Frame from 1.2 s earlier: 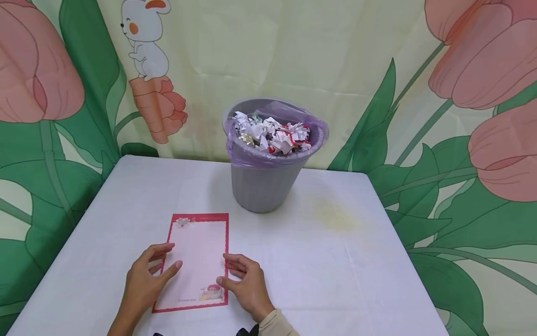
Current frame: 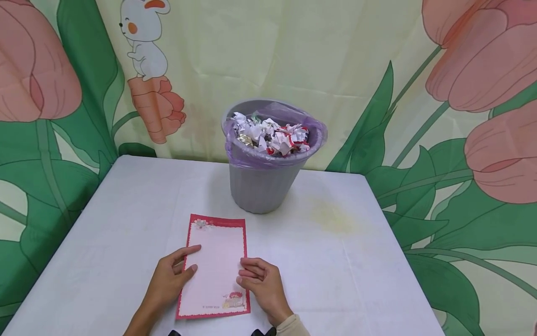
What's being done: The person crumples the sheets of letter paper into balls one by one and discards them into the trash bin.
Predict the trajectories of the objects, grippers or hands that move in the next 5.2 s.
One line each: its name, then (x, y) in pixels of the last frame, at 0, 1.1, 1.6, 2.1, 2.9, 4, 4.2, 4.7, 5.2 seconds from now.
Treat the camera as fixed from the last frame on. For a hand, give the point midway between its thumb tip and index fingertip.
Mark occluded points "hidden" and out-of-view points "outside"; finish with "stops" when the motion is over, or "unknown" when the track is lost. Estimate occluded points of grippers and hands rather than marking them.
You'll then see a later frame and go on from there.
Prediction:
red-bordered letter paper: (215, 266) (239, 268) (245, 277) (247, 276) (255, 278) (256, 267) stops
left hand: (200, 258) (219, 254) (224, 255) (226, 256) (245, 267) (250, 268) stops
right hand: (241, 270) (269, 278) (274, 281) (278, 284) (281, 267) (281, 258) (279, 258) (278, 259) (276, 256)

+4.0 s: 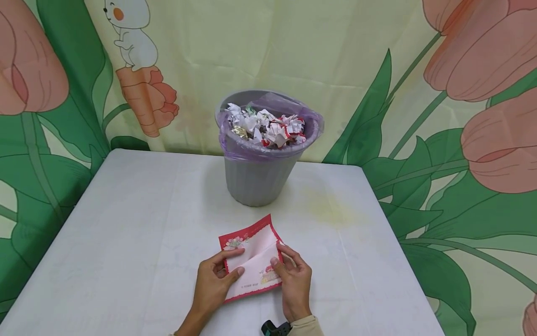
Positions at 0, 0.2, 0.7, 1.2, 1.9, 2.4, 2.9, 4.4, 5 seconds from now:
right hand: (277, 251) (275, 251) (275, 252) (272, 249) (266, 253) (266, 252) (264, 253) (265, 254) (262, 257)

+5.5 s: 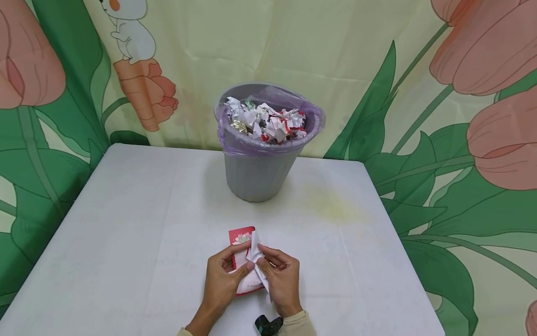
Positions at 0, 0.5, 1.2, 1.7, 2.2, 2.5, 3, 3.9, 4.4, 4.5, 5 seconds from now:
left hand: (256, 256) (256, 257) (256, 258) (254, 254) (256, 254) (250, 246) (258, 253) (254, 255) stops
right hand: (259, 254) (258, 253) (259, 250) (259, 250) (259, 250) (261, 248) (263, 247) (265, 245) (268, 244) (268, 245) (261, 247)

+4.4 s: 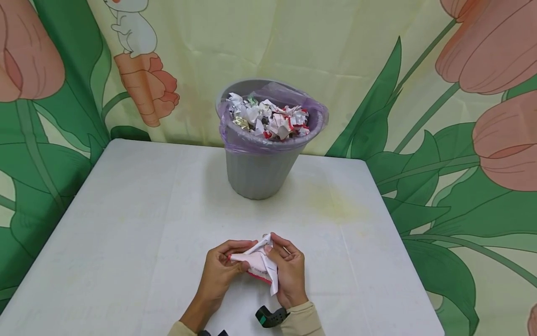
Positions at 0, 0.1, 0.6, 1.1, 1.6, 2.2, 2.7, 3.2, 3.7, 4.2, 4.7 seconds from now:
red-bordered letter paper: (257, 259) (258, 260) (257, 260) (256, 258) (258, 255) (251, 253) (249, 252) (250, 250) stops
left hand: (254, 254) (255, 254) (255, 250) (245, 244) (258, 249) (249, 247) (247, 245) (255, 248) (251, 238) stops
right hand: (269, 242) (269, 243) (263, 245) (264, 242) (268, 241) (256, 247) (256, 249) (262, 246) (261, 243) (255, 241) (252, 244)

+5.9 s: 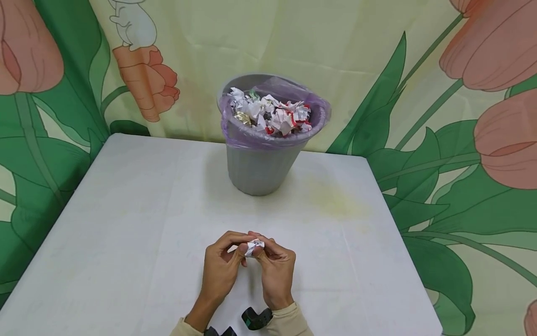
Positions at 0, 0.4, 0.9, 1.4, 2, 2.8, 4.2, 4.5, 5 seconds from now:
red-bordered letter paper: (253, 247) (247, 247) (246, 248) (249, 240) (250, 249) (247, 247) (247, 237) (248, 231) (259, 221)
left hand: (254, 243) (249, 244) (248, 241) (255, 240) (253, 249) (251, 247) (245, 237) (246, 230) (254, 226)
right hand: (255, 240) (252, 238) (250, 242) (257, 236) (254, 246) (253, 243) (251, 235) (254, 232) (268, 219)

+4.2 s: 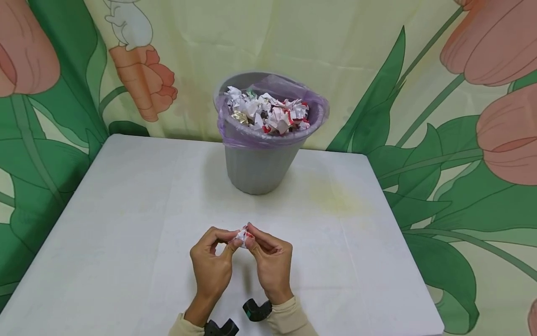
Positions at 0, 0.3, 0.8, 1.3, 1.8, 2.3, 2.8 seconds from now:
red-bordered letter paper: (245, 236) (247, 231) (257, 220) (257, 203) (269, 180) (279, 140) (280, 120)
left hand: (244, 237) (244, 230) (252, 225) (255, 207) (264, 183) (272, 142) (275, 119)
right hand: (249, 234) (252, 232) (266, 218) (267, 206) (282, 182) (293, 142) (292, 119)

